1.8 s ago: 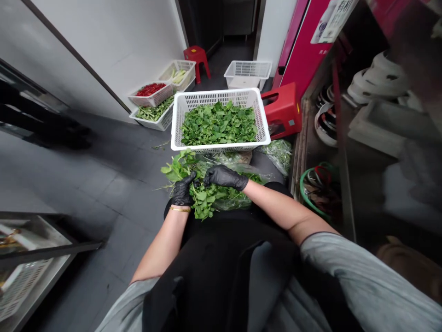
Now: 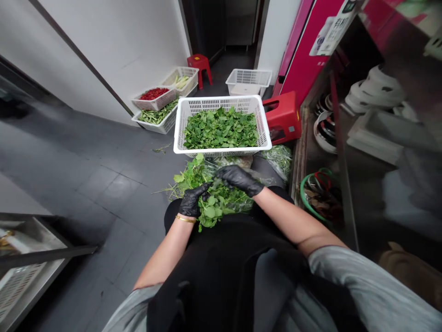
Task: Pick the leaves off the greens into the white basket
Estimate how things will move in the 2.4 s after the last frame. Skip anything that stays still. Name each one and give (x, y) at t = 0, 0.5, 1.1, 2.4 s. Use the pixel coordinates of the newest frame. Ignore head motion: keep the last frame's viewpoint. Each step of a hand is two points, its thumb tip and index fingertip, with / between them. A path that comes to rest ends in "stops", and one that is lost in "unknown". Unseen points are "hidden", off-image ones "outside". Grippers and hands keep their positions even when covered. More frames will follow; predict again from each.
bunch of leafy greens: (200, 188) (198, 189) (195, 185) (186, 190)
left hand: (210, 186)/(207, 188) (202, 181)/(203, 181) (198, 179)/(200, 180) (178, 180)/(182, 184)
right hand: (214, 171)/(219, 177) (208, 194)/(211, 196) (203, 178)/(207, 184) (192, 189)/(195, 190)

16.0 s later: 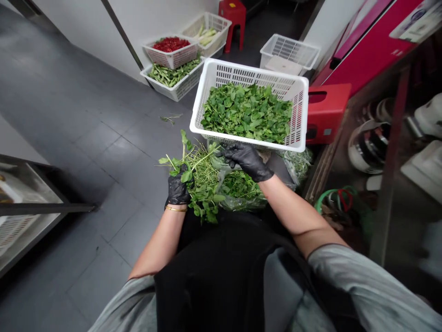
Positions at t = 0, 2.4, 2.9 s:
bunch of leafy greens: (192, 177) (202, 181) (197, 172)
left hand: (189, 164)/(188, 171) (202, 162)/(201, 176) (202, 165)/(196, 166)
right hand: (223, 145)/(224, 149) (209, 177)/(213, 181) (194, 153)/(201, 161)

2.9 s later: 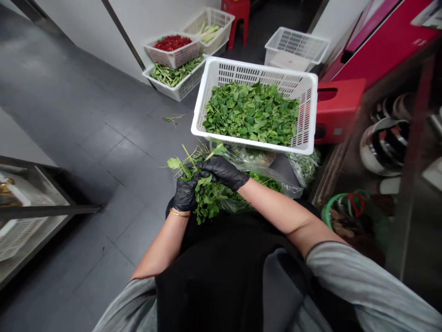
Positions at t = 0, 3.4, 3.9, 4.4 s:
bunch of leafy greens: (199, 181) (197, 177) (198, 197) (190, 188)
right hand: (196, 162)/(203, 168) (196, 153)/(200, 157) (210, 190)/(218, 191) (254, 111)/(254, 111)

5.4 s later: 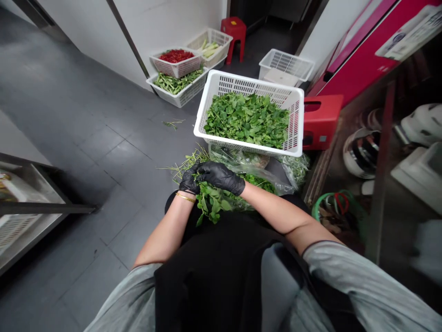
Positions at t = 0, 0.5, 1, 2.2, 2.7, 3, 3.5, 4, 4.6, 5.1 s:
bunch of leafy greens: (201, 187) (202, 189) (205, 187) (194, 187) (199, 184) (197, 179) (203, 177) (198, 170) (198, 174) (201, 176)
right hand: (194, 180)/(198, 179) (217, 158)/(220, 160) (201, 169)/(202, 167) (233, 147)/(236, 145) (202, 180)/(201, 185) (203, 176)/(202, 177) (208, 170)/(208, 172) (225, 157)/(226, 161) (211, 167)/(212, 169) (218, 181)/(221, 182)

